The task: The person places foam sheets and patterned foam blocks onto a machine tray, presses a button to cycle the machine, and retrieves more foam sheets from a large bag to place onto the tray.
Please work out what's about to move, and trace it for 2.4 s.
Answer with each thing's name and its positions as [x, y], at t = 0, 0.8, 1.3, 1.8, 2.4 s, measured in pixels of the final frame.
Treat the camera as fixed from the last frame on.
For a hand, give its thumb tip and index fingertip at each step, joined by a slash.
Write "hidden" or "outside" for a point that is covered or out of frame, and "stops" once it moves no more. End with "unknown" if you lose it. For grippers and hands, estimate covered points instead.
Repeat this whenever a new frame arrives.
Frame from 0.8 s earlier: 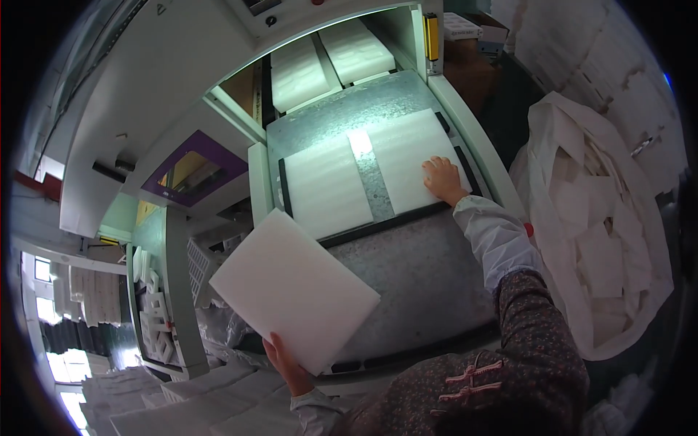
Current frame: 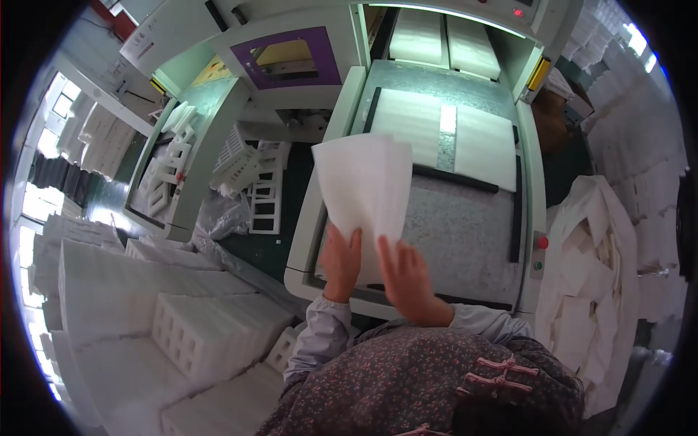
white foam sheet: [376, 194] [357, 183] [378, 209] [375, 220] [386, 227]
white foam sheet: [354, 198] [343, 186] [288, 234] [235, 253] [258, 251]
left hand: [359, 238]/[339, 231] [336, 250]/[319, 244] [254, 265]/[254, 269] [217, 288]/[221, 293] [238, 290]/[241, 290]
right hand: [389, 266]/[384, 235] [394, 242]/[413, 216] [415, 241]/[418, 225] [406, 246]/[419, 228] [414, 251]/[428, 231]

